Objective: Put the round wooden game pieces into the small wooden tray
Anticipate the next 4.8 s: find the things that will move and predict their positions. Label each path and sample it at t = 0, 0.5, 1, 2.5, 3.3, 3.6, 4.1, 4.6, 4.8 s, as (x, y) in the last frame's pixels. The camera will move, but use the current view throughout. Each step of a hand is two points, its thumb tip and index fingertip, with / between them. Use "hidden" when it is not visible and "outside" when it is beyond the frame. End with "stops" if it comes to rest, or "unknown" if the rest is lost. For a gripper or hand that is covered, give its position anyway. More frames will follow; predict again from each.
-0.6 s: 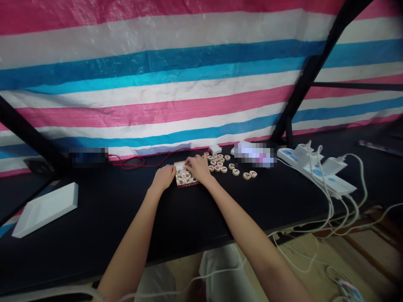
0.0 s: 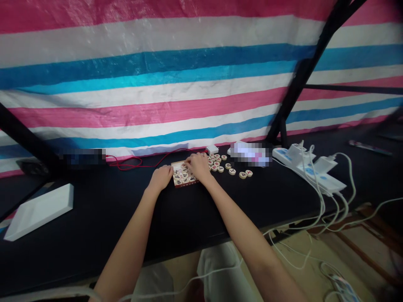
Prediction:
round wooden game piece: (217, 164) (215, 164) (209, 165) (176, 168) hidden hidden hidden hidden hidden
round wooden game piece: (221, 169) hidden hidden (216, 168) (188, 162) (177, 166) stops
round wooden game piece: (214, 168) (214, 168) (214, 168) (214, 168) (214, 168) (214, 168) (213, 171) (203, 159) (185, 165)
right hand: (189, 161)/(188, 162) (213, 163)/(218, 160) (209, 166)/(211, 165) (218, 175)/(214, 167) (190, 163)/(188, 158) (180, 170)/(176, 164) (216, 175)/(213, 168) (202, 164)/(201, 160) (187, 169)/(186, 164)

